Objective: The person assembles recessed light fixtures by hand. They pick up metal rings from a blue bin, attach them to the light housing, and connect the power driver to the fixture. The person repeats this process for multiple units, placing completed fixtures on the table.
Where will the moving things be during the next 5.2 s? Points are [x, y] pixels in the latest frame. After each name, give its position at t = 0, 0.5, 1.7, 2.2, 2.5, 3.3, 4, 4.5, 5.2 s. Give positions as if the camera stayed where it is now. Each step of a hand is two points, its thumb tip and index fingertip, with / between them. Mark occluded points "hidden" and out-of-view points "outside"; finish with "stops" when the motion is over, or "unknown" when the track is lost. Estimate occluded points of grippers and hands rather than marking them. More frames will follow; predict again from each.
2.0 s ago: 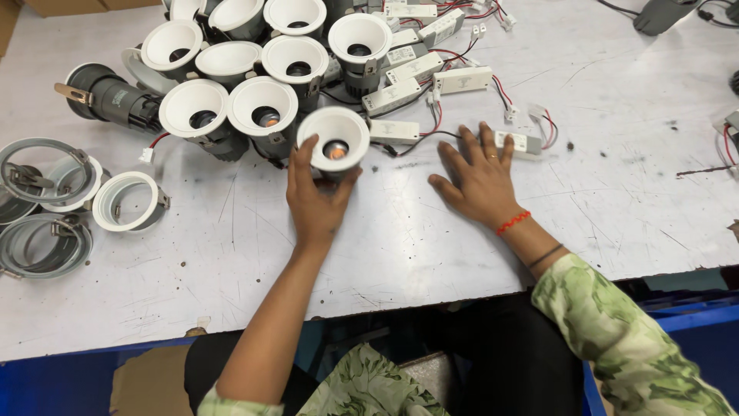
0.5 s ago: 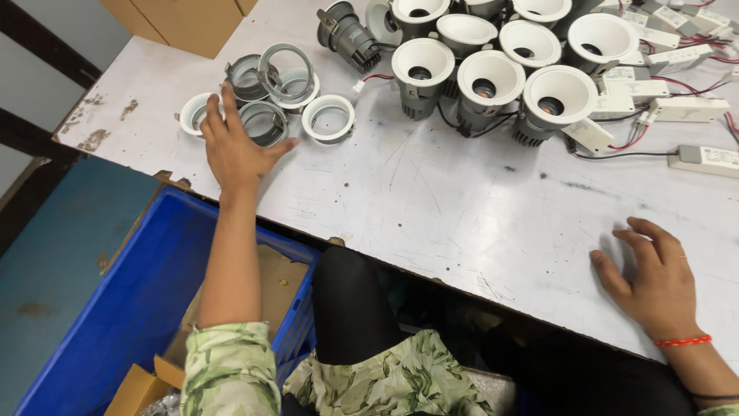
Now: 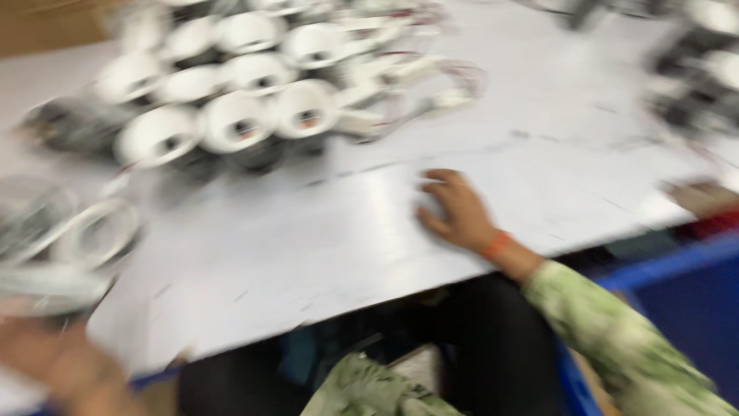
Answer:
white trim ring with spring clips: [48, 289] [272, 258] [283, 253] [298, 250] [296, 246] [293, 232] [353, 208] [358, 231] [368, 242]
grey light housing with white reflector: hidden [735, 73] [521, 184] [647, 152] [568, 173] stops
LED driver box with wires: hidden hidden [584, 111] [584, 111] [601, 110] [448, 172] [368, 222] [352, 251] [345, 254]
left hand: [93, 264]/outside [257, 216]/[269, 213] [234, 234]/[272, 225] [250, 228]/[293, 226] [248, 225]/[290, 217] [248, 220]/[288, 209] [361, 200]/[342, 178] [340, 211]/[350, 224] [329, 221]/[339, 239]
right hand: [421, 211]/[423, 188] [678, 66]/[721, 38] [518, 213]/[517, 191] [644, 176]/[657, 155] [576, 110]/[599, 93] [450, 194]/[459, 168] [388, 222]/[372, 197] [370, 271]/[367, 189] [357, 287]/[366, 195]

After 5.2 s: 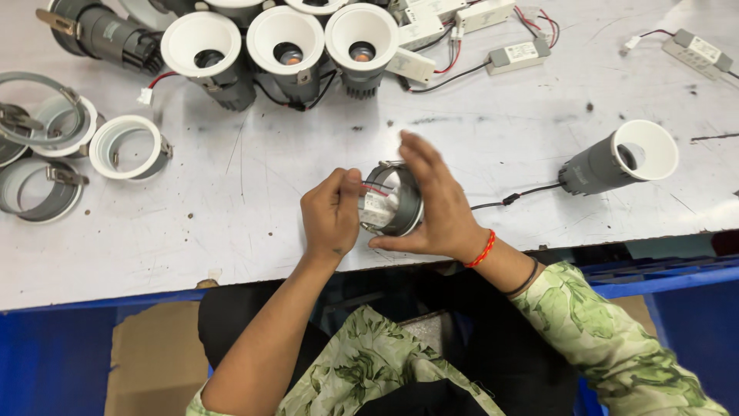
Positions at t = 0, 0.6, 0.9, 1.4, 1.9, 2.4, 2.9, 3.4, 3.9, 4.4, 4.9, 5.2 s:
white trim ring with spring clips: [395, 199] [453, 176] [455, 181] [455, 181] [409, 199] [420, 224] [419, 228] [398, 220] [399, 219] [390, 211] [396, 223] [379, 221]
grey light housing with white reflector: [621, 158] [545, 167] [510, 170] [503, 169] [460, 198] [448, 217] [437, 219] [397, 221] [397, 210] [393, 212] [394, 222] [384, 228]
LED driver box with wires: [376, 207] [271, 175] [262, 191] [211, 178] stops
left hand: [357, 172]/[362, 192] [208, 132]/[235, 161] [211, 138]/[207, 142] [439, 231]/[409, 135] [436, 235]/[400, 149] [445, 247]/[425, 177] [451, 259]/[408, 165] [427, 258]/[361, 154] [416, 251]/[337, 154] [424, 246]/[331, 156] [416, 264]/[345, 151] [411, 261]/[326, 152]
right hand: [374, 243]/[401, 150] [452, 207]/[441, 156] [463, 188]/[494, 138] [463, 186]/[508, 127] [450, 225]/[484, 152] [433, 250]/[458, 160] [421, 241]/[431, 177] [484, 252]/[458, 157] [394, 264]/[403, 200] [390, 258]/[406, 194] [386, 276]/[396, 210] [382, 278]/[389, 216]

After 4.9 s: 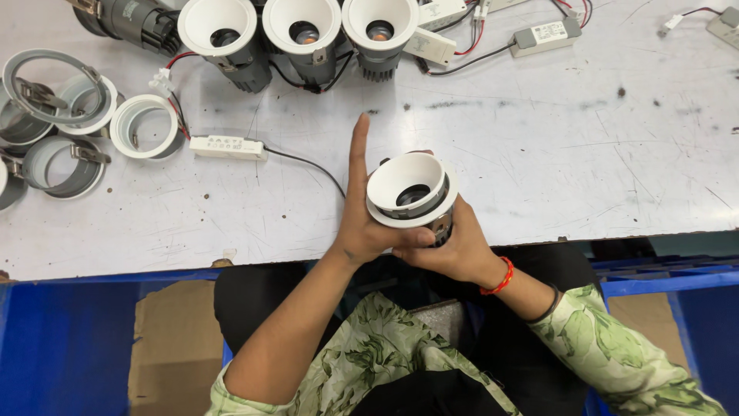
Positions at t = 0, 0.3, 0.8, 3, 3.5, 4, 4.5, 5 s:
white trim ring with spring clips: [412, 196] [395, 192] [388, 191] [453, 38] [453, 38] outside [453, 5] [455, 9]
grey light housing with white reflector: [411, 194] [400, 199] [390, 196] [448, 51] [448, 51] [451, 7] [449, 18] [448, 24]
LED driver box with wires: [227, 147] [227, 147] [227, 147] [227, 147] [232, 95] [237, 45] [259, 100] [259, 100]
white trim ring with spring clips: [146, 127] [146, 127] [146, 127] [146, 127] [146, 127] [146, 127] [202, 57] [157, 78]
assembled downlight with white trim: [304, 34] [304, 34] [304, 34] [304, 34] [304, 34] [309, 15] stops
assembled downlight with white trim: [224, 37] [224, 37] [224, 37] [224, 37] [224, 37] outside outside outside
left hand: [432, 238]/[362, 120] [427, 234]/[343, 119] [428, 226]/[340, 136] [463, 255]/[437, 194] [345, 114]/[220, 59] [363, 54]/[231, 22] [251, 61]/[196, 24] [150, 39]/[161, 56]
right hand: [400, 252]/[413, 185] [395, 254]/[405, 192] [387, 239]/[391, 207] [493, 80]/[509, 64] [464, 125]/[510, 61] [417, 49]/[463, 16] [427, 79]/[465, 29] [440, 88]/[466, 43]

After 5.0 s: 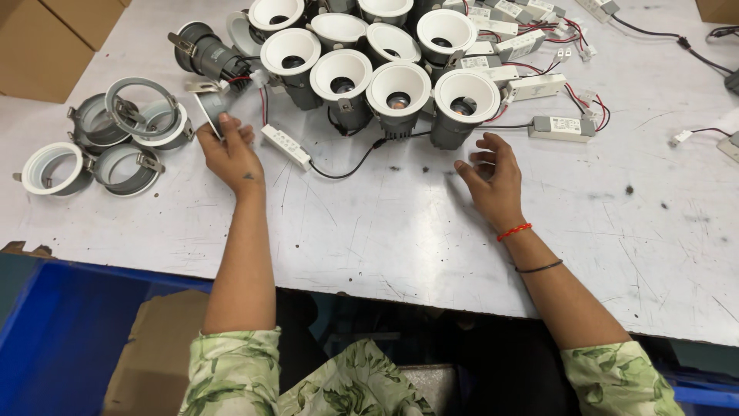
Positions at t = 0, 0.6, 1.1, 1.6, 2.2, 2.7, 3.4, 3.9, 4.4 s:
white trim ring with spring clips: [212, 112] [435, 226] [422, 214] [409, 209] [393, 206] [397, 225] [393, 210] [456, 215] [448, 215]
grey light housing with white reflector: outside outside outside outside outside outside outside outside [549, 204]
LED driver box with wires: [731, 147] [731, 147] outside [703, 173] [494, 217] [333, 211] [311, 207] [298, 198] [236, 213]
left hand: [214, 85]/[220, 98] [416, 261]/[402, 244] [402, 250]/[396, 235] [405, 243]/[387, 223] [401, 235]/[387, 163] [401, 242]/[415, 172] [382, 239]/[385, 167] [354, 190]/[347, 186] [406, 244]/[392, 169]
right hand: [453, 159]/[482, 124] [557, 167]/[588, 154] [710, 177]/outside [680, 179]/[714, 171] [497, 230]/[510, 213] [405, 232]/[398, 203] [402, 246]/[406, 220] [442, 231]/[445, 215] [526, 201]/[562, 175]

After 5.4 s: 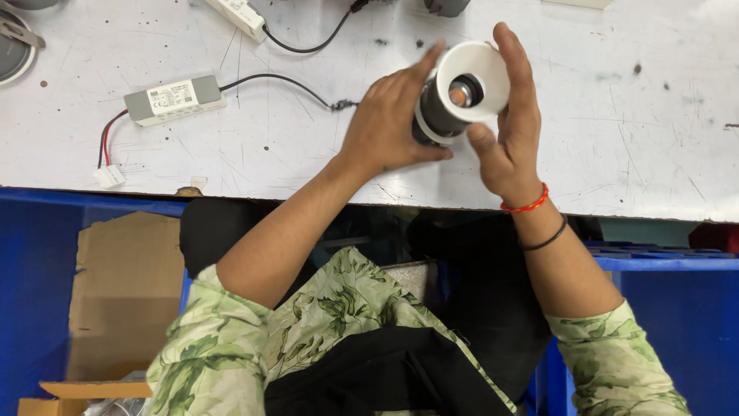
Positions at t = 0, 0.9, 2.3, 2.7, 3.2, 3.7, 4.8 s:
white trim ring with spring clips: [432, 116] [431, 119] [446, 124] [459, 112] [475, 120] [453, 131] [477, 124]
grey light housing with white reflector: [464, 90] [449, 107] [455, 112] [457, 117] [479, 127] [460, 109] [486, 91]
left hand: [455, 161]/[435, 39] [444, 159]/[431, 48] [423, 85]/[423, 89] [431, 93]/[431, 79] [442, 109]/[441, 82] [438, 122]/[440, 105] [435, 139]/[422, 118]
right hand: [471, 127]/[500, 49] [472, 131]/[499, 57] [515, 96]/[480, 88] [498, 107]/[484, 82] [499, 129]/[507, 88] [473, 126]/[477, 102] [485, 132]/[506, 109]

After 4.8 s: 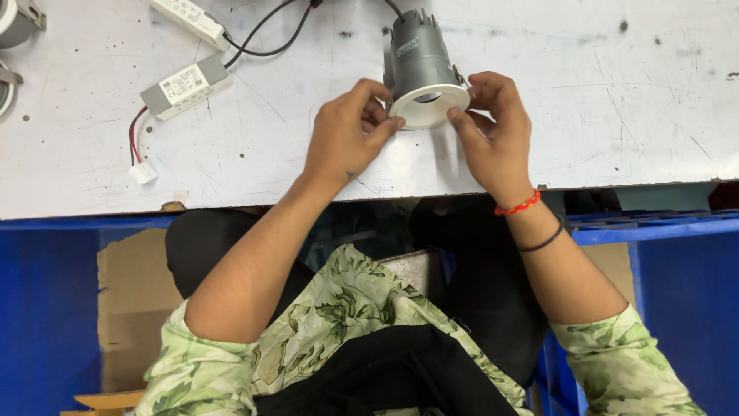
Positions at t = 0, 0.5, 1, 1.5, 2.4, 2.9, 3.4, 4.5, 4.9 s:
white trim ring with spring clips: [428, 104] [421, 94] [395, 4] outside outside stops
grey light housing with white reflector: [423, 69] [419, 97] [392, 20] outside outside stops
LED driver box with wires: [186, 87] [186, 87] [186, 87] [186, 87] [141, 39] hidden hidden outside outside
grey metal ring with spring clips: [6, 92] [6, 92] [6, 92] [6, 92] [6, 92] [6, 92] outside [262, 26] [262, 26]
left hand: [401, 124]/[387, 105] [383, 105]/[374, 102] [374, 105]/[347, 60] [316, 49]/[279, 4] [217, 32]/[164, 14] unknown
right hand: [452, 112]/[469, 86] [462, 122]/[482, 87] [381, 135]/[395, 84] [365, 64]/[360, 9] [376, 69]/[380, 56] [377, 73]/[382, 60] [384, 76]/[390, 66] [395, 64]/[398, 48] [433, 44]/[438, 28]

